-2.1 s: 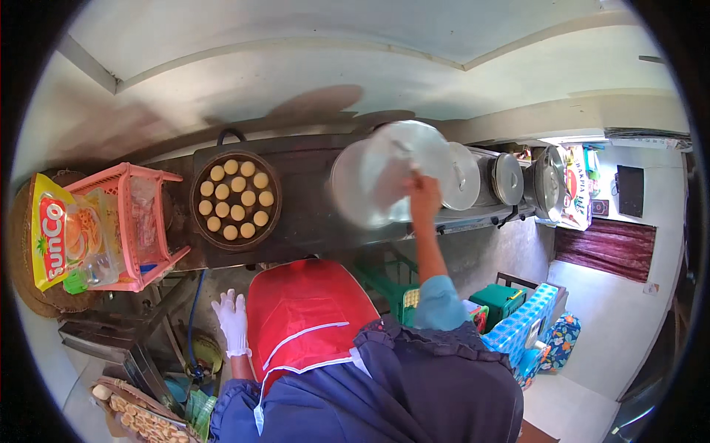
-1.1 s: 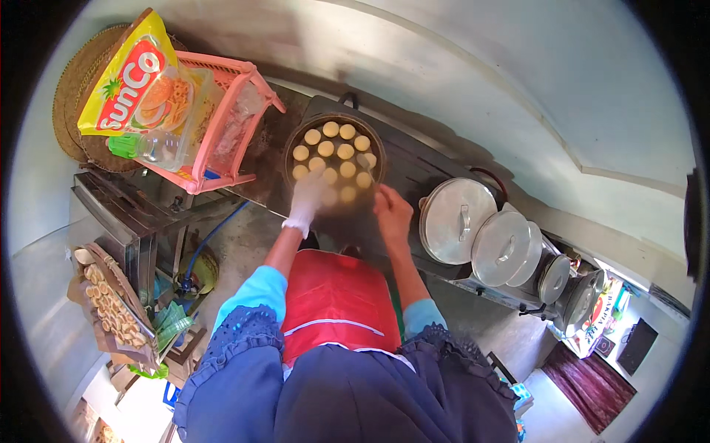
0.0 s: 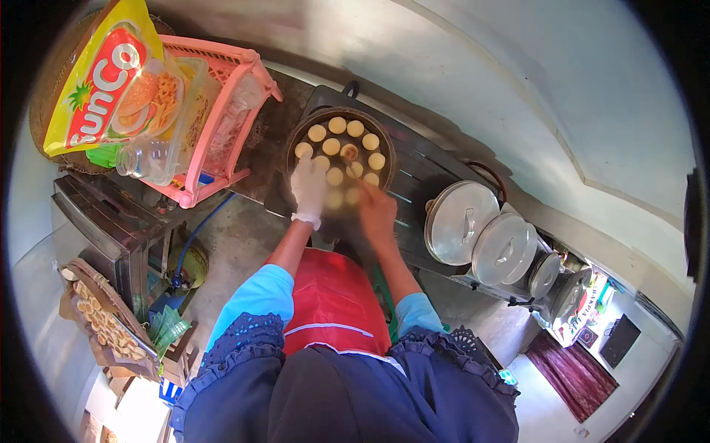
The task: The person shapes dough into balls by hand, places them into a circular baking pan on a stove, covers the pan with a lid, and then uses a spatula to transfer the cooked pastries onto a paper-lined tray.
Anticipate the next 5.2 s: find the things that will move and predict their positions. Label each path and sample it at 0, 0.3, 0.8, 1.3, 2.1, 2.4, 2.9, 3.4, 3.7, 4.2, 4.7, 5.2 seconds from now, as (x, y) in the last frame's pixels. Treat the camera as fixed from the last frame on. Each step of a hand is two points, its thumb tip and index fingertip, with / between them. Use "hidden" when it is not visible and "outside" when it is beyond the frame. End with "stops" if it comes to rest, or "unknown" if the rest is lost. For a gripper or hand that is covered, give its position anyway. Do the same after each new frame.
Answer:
small thin metal spatula: (355, 172) (353, 166) (343, 168) (360, 185) (352, 202) (361, 200) (372, 188) (374, 191) (353, 185) (362, 177) (389, 160) (389, 162)
left hand: (321, 161)/(312, 153) (322, 150)/(310, 136) (312, 169)/(297, 153) (325, 181)/(321, 181) (327, 175)/(317, 148) (329, 185)/(315, 159) (350, 175)/(334, 150) (335, 184)/(319, 163) (338, 183)/(318, 160) (335, 181)/(317, 160) (364, 153)/(349, 124) (361, 148)/(346, 124)
right hand: (363, 192)/(365, 182) (360, 181)/(363, 172) (356, 190)/(359, 180) (370, 204)/(372, 195) (362, 220)/(365, 209) (372, 220)/(375, 210) (379, 205)/(381, 196) (379, 209)/(382, 199) (365, 201)/(360, 188) (372, 191)/(371, 180) (395, 176)/(397, 170) (397, 176)/(398, 170)

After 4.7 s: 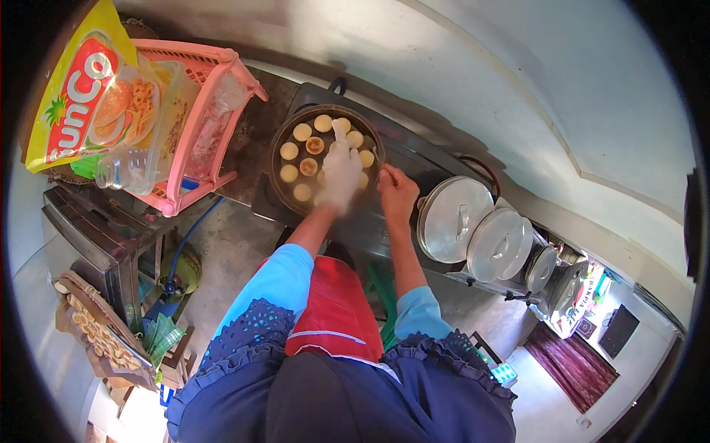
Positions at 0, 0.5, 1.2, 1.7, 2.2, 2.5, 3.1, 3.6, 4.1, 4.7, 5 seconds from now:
small thin metal spatula: (377, 158) (378, 160) (363, 155) (355, 157) (344, 150) (352, 142) (347, 161) (346, 150) (337, 148) (326, 159) (309, 162)
left hand: (351, 151)/(335, 122) (348, 147)/(332, 122) (329, 138)/(320, 123) (325, 139)/(313, 122) (320, 136)/(310, 120) (304, 142)/(289, 128) (306, 140)/(296, 127) (312, 135)/(301, 119) (299, 144)/(295, 139) (285, 149)/(273, 133) (286, 162)/(274, 147)
right hand: (384, 174)/(386, 168) (386, 175)/(387, 167) (371, 170)/(371, 161) (366, 172)/(368, 165) (356, 162)/(356, 154) (363, 157)/(364, 149) (358, 174)/(359, 166) (361, 166)/(360, 159) (349, 167)/(352, 158) (335, 173)/(335, 166) (324, 178)/(325, 169)

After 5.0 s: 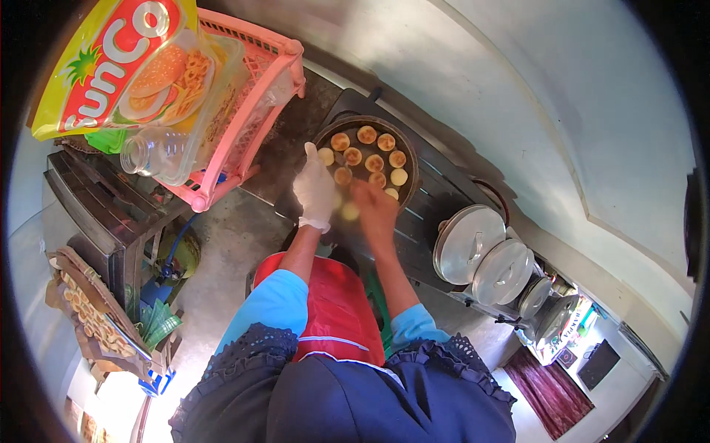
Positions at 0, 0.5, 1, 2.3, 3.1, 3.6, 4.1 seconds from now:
small thin metal spatula: (347, 172) (342, 177) (351, 206) (361, 220) (347, 216) (340, 210) (354, 217)
left hand: (319, 165)/(309, 148) (306, 186)/(294, 168) (306, 189)/(295, 170) (313, 205)/(306, 181) (302, 203)/(293, 183) (302, 202)/(294, 184) (314, 201)/(304, 183)
right hand: (361, 190)/(361, 181) (356, 197)/(357, 188) (361, 221)/(361, 213) (374, 238)/(372, 230) (355, 233)/(356, 221) (346, 221)/(347, 209) (359, 230)/(361, 218)

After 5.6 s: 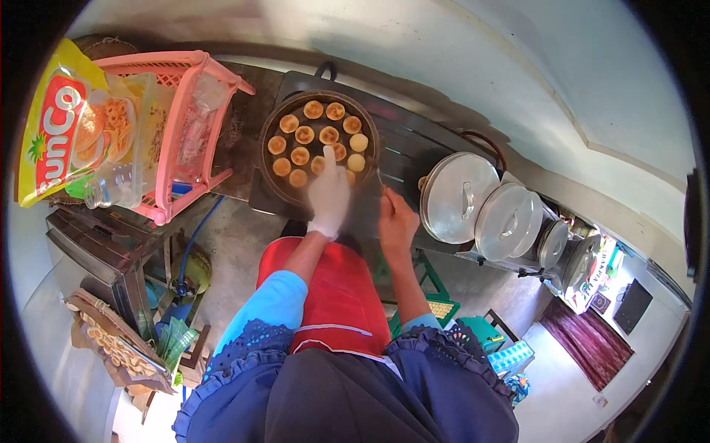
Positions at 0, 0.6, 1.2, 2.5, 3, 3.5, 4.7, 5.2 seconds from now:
small thin metal spatula: (379, 179) (379, 180) (378, 183) (366, 161) (359, 166) (344, 171) (358, 169) hidden
left hand: (343, 173)/(335, 152) (343, 176)/(325, 151) (337, 168)/(323, 145) (299, 193)/(288, 175) (285, 215)/(273, 195) (275, 224)/(263, 203) (276, 227)/(265, 207) (295, 234)/(283, 216)
right hand: (386, 199)/(388, 188) (386, 201)/(388, 191) (386, 204)/(387, 196) (373, 180)/(375, 171) (370, 183)/(372, 174) (355, 181)/(355, 172) (375, 193)/(379, 176) (505, 219)/(509, 224)

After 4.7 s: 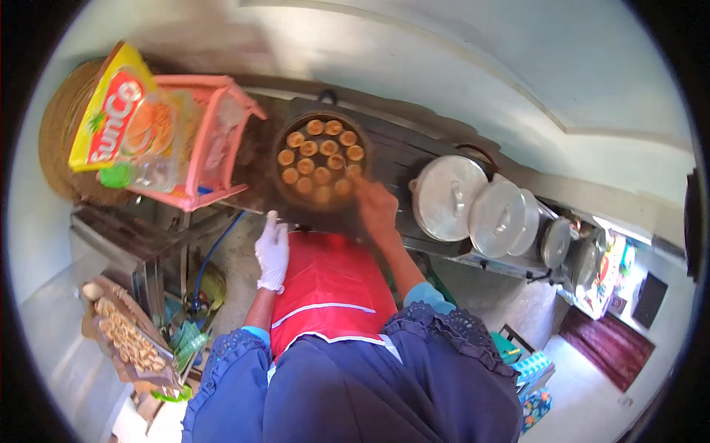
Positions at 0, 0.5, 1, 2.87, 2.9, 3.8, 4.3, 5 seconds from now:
round aluminium lid with handle: (497, 219) (495, 215) (460, 189) (294, 206) (294, 206) hidden hidden hidden
small thin metal spatula: (348, 172) hidden hidden (156, 372) (158, 375) (180, 397) (178, 389) (176, 382)
long-handled metal spatula: hidden hidden hidden (132, 343) (132, 343) (128, 328) (103, 308) (79, 320)
left hand: (284, 230)/(273, 212) (300, 235)/(289, 220) (304, 248)/(292, 237) (173, 371)/(181, 372) (178, 372)/(186, 373) (186, 391)/(188, 388) (178, 385)/(185, 379) (178, 374)/(180, 373)
right hand: (365, 191)/(366, 176) (498, 213)/(503, 218) (460, 197)/(469, 202) (254, 280)/(247, 273) (255, 279)/(248, 273) (147, 321)/(123, 317) (127, 287)/(104, 280) (70, 298)/(70, 292)

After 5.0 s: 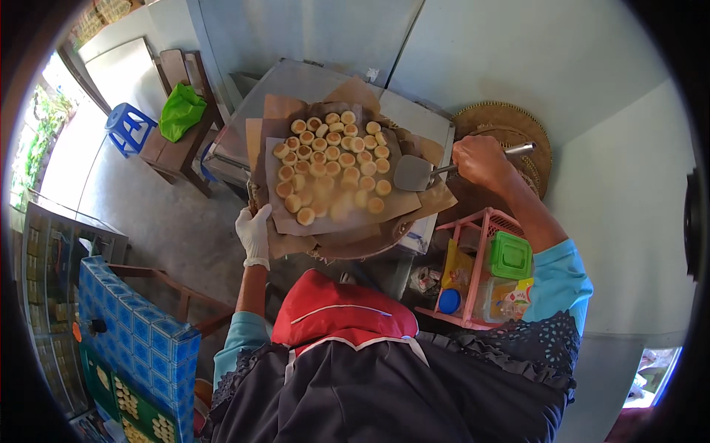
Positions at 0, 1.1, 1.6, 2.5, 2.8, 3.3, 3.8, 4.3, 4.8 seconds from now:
long-handled metal spatula: (449, 168) (411, 131) (410, 98) (430, 175) (416, 185) (371, 144) (338, 105) (431, 179) (382, 196)
paper-lined woven tray of pastries: (342, 177) (334, 175) (334, 176) (332, 176) stops
right hand: (462, 160)/(464, 162) (426, 125)/(419, 128) (417, 98)/(417, 100) (445, 175)/(435, 172) (431, 190)/(421, 181) (390, 145)/(381, 139) (341, 102)/(339, 103) (446, 179)/(442, 178) (395, 198)/(383, 194)

